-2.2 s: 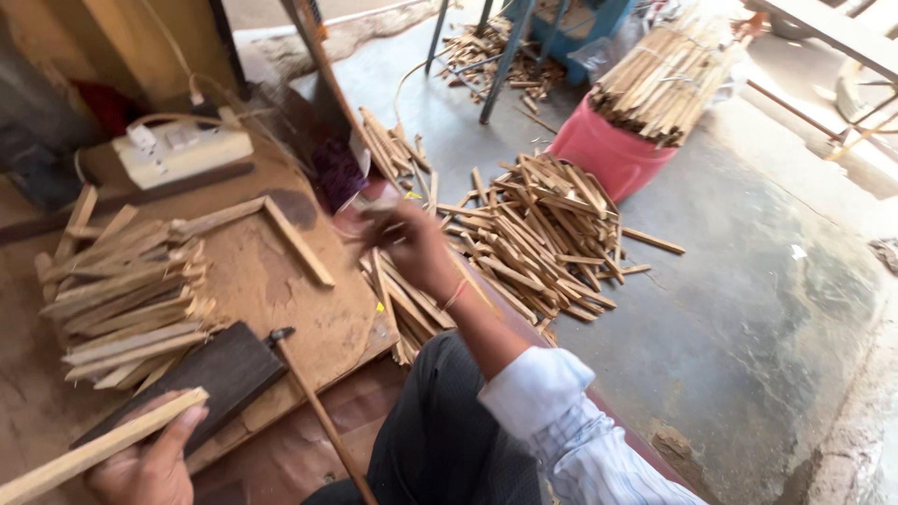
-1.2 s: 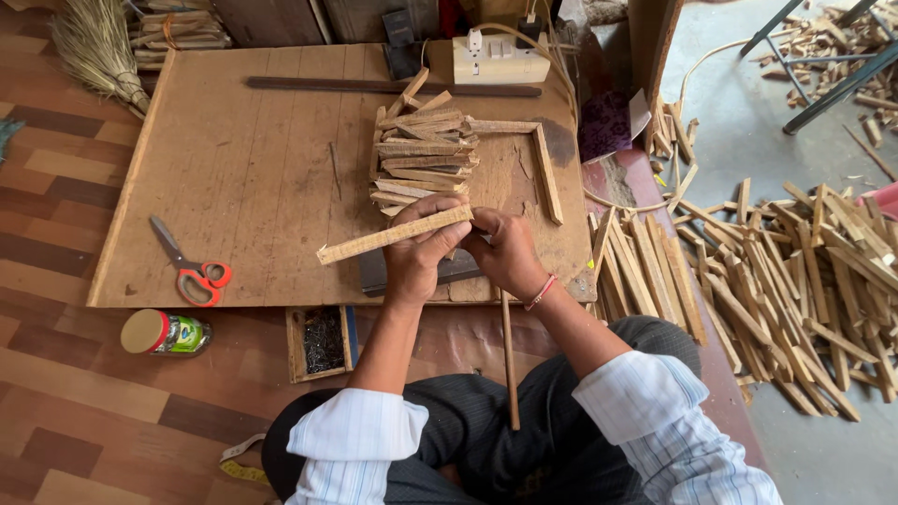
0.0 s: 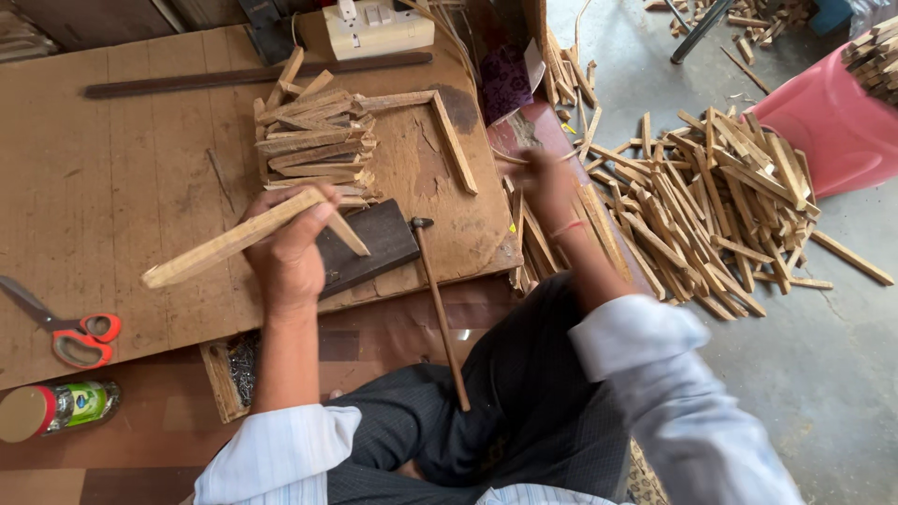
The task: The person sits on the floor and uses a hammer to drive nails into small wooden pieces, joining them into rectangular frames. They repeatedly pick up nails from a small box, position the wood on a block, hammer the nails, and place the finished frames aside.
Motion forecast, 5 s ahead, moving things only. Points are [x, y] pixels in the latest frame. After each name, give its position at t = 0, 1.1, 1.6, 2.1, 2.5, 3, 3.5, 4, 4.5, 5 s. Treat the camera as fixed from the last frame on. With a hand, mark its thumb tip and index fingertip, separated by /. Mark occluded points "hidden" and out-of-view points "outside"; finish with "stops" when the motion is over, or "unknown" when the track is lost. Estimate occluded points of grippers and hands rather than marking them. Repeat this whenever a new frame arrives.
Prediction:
small hammer with wooden handle: [441, 311] [441, 311] [441, 311] [441, 311] [441, 311] [454, 198] [447, 203] [415, 224] [431, 219] [446, 264]
long pale wooden strip: [233, 238] [269, 219] [237, 228] [233, 230] [240, 228] [247, 226] [247, 226] [249, 228] [254, 228] [226, 151]
short wooden strip: [345, 231] [364, 213] [330, 220] [329, 224] [322, 231] [322, 233] hidden hidden hidden [317, 221]
left hand: [323, 209]/[317, 194] [344, 199]/[342, 173] [310, 214]/[309, 191] [308, 212]/[305, 189] [313, 198]/[303, 193] [314, 191]/[306, 188] [312, 188]/[311, 185] [315, 189]/[307, 186] [321, 192]/[315, 183] [279, 178]/[324, 175]
right hand: [507, 160]/[515, 145] [364, 238]/[366, 225] [338, 243]/[338, 228] [338, 244]/[339, 232] [403, 250]/[431, 210] [503, 266]/[497, 245] [516, 247]/[503, 214] [502, 261]/[491, 234] [507, 256]/[502, 228] [456, 253]/[470, 249]

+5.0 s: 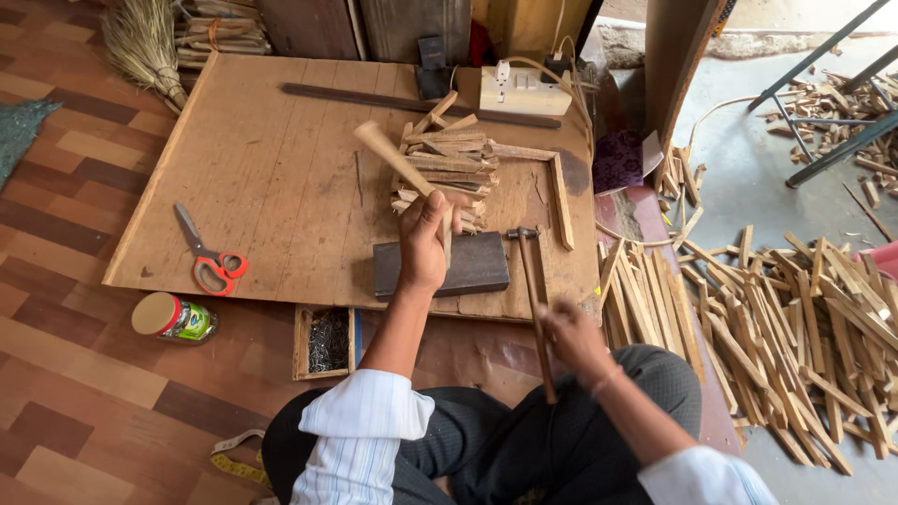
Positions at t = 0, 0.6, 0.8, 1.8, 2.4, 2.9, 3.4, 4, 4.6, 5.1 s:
small hammer with wooden handle: [535, 311] [529, 318] [529, 318] [529, 318] [529, 318] [529, 318] [529, 318] [525, 310] [565, 240] [536, 264]
long pale wooden strip: [400, 164] [432, 159] [444, 168] [403, 200] [395, 218] [391, 220] [390, 219] [391, 217] stops
short wooden strip: [446, 238] [424, 248] [402, 250] [349, 257] [349, 264] [345, 261] [346, 262] [347, 265] stops
L-shaped wooden half frame: [554, 156] [617, 181] [640, 162] [455, 257] [451, 261] stops
left hand: [433, 196]/[463, 203] [388, 195]/[409, 172] [408, 190]/[410, 180] [458, 205]/[459, 187] [454, 217]/[458, 200] [454, 217]/[458, 200] [452, 214]/[457, 201] [455, 207]/[450, 201] [458, 200]/[455, 195] [460, 202]/[458, 194]
right hand: [541, 305]/[552, 306] [621, 170]/[621, 168] [647, 168]/[637, 155] [466, 199]/[464, 190] [464, 231]/[456, 221] [460, 230]/[451, 221] [457, 230]/[453, 217] [529, 332]/[517, 340] [641, 304]/[640, 269] [623, 311]/[616, 283]

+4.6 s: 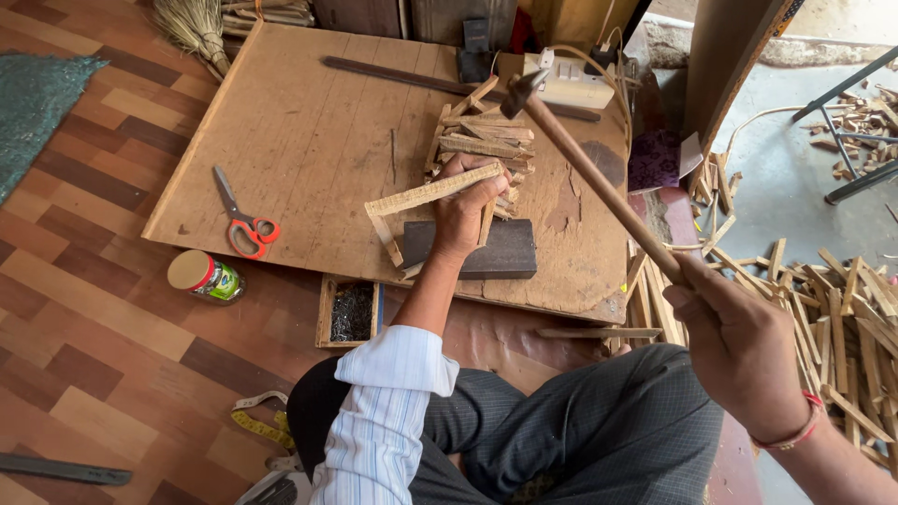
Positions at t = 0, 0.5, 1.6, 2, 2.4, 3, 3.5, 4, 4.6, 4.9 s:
small hammer with wooden handle: [624, 213] [597, 232] [632, 245] [626, 275] [611, 293] [611, 293] [611, 293] [611, 293] [580, 290] [585, 279]
long pale wooden strip: [434, 189] [437, 192] [438, 192] [434, 189] [463, 160] [452, 205] [443, 239] [453, 244] [454, 257] [455, 259]
short wooden strip: [386, 238] [387, 238] [388, 241] [387, 238] [526, 228] [499, 231] stops
L-shaped wooden half frame: [481, 243] [481, 242] [485, 246] [487, 246] [375, 206] [411, 146] [379, 165] [377, 175] [379, 202] [379, 214]
left hand: [499, 180]/[496, 174] [501, 182]/[498, 174] [503, 183]/[499, 172] [509, 197]/[505, 185] [450, 151]/[461, 141] [507, 199]/[507, 182] [502, 191]/[501, 178] [500, 203]/[503, 186] [506, 196]/[496, 188] [505, 195]/[498, 190]
right hand: [678, 296]/[679, 261] [656, 302]/[652, 274] [651, 313]/[647, 289] [607, 320]/[593, 324] [540, 286]/[567, 256] [506, 220]/[524, 191] [500, 218]/[505, 212] [505, 216]/[512, 214] [553, 270]/[582, 244] [574, 284]/[567, 284]

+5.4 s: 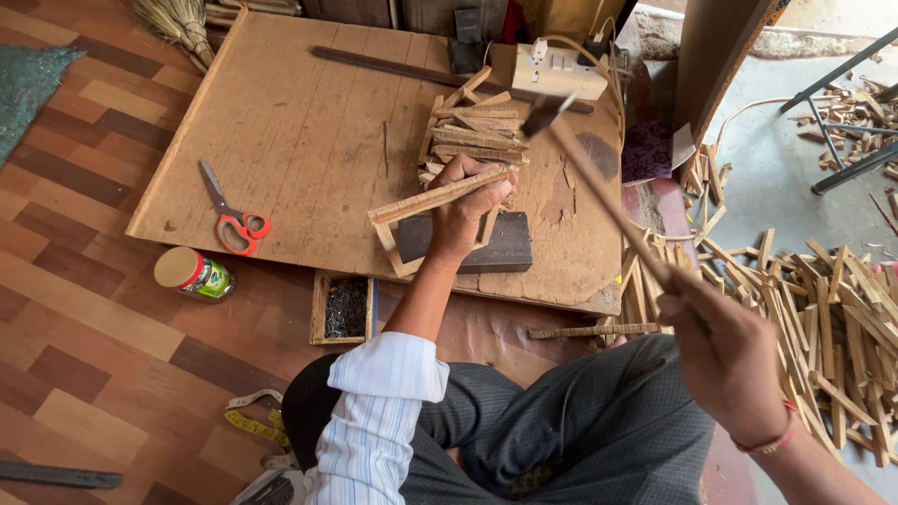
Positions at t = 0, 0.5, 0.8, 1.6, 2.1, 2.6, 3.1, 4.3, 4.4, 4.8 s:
small hammer with wooden handle: [627, 227] [603, 244] [608, 244] [579, 249] [552, 281] stops
long pale wooden strip: [442, 257] [442, 258] [441, 260] [429, 245] [264, 108] [279, 100] stops
short wooden strip: [490, 220] [488, 221] [487, 223] [391, 148] [342, 110] [335, 124] stops
L-shaped wooden half frame: [375, 217] [372, 217] [372, 219] [367, 153] [314, 194] [282, 189] stops
thin mitred wooden strip: hidden hidden hidden hidden hidden hidden hidden [576, 222] [633, 225] [688, 283]
left hand: [501, 184]/[491, 184] [501, 183]/[486, 184] [502, 182]/[491, 180] [505, 155]/[504, 152] [331, 192]/[339, 174] [445, 180]/[463, 158] [437, 195]/[450, 178] [458, 239]/[454, 229] [443, 235]/[435, 224] [448, 243]/[437, 230]
right hand: [668, 300]/[661, 277] [642, 304]/[635, 279] [645, 304]/[643, 275] [588, 294]/[579, 297] [587, 288]/[586, 278] [686, 278]/[686, 276] [642, 234]/[645, 237] [574, 232]/[576, 219] [629, 231]/[634, 219] [681, 276]/[689, 276]

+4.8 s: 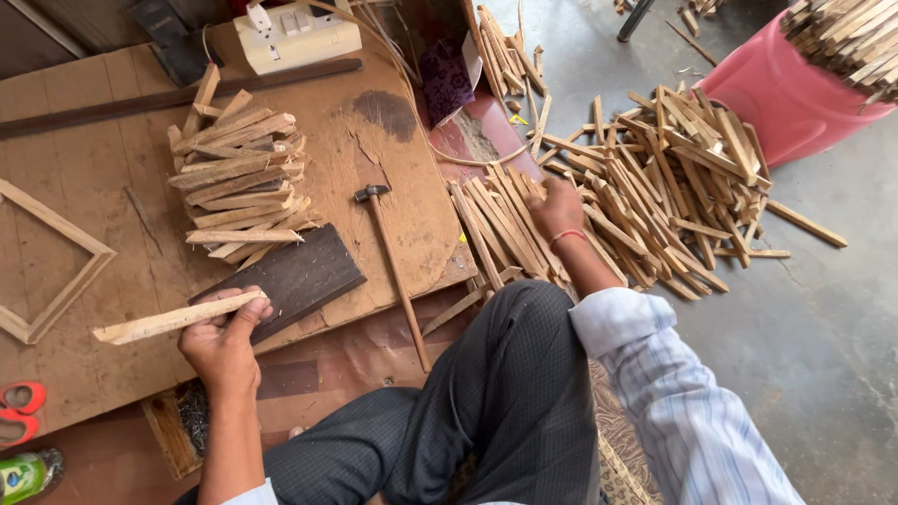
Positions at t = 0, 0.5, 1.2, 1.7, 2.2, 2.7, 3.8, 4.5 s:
small hammer with wooden handle: [397, 278] [397, 278] [397, 278] [397, 278] [397, 278] [388, 260] [369, 259] [369, 257]
long pale wooden strip: [180, 317] [203, 314] [145, 294] [145, 302] [130, 308] [166, 290] [146, 298] [148, 301]
short wooden strip: hidden [544, 221] [273, 262] [255, 281] [250, 286] hidden hidden hidden
left hand: [259, 298]/[237, 291] [277, 296]/[256, 286] [229, 260]/[203, 248] [222, 272]/[219, 242] [211, 272]/[202, 258] [236, 250]/[226, 239] [221, 259]/[209, 251] [222, 259]/[212, 253]
right hand: [524, 192]/[532, 188] [524, 206]/[538, 194] [274, 274]/[283, 263] [265, 280]/[271, 270] [264, 280]/[257, 272] [394, 292]/[399, 276] [435, 286]/[421, 255] [441, 282]/[429, 253]

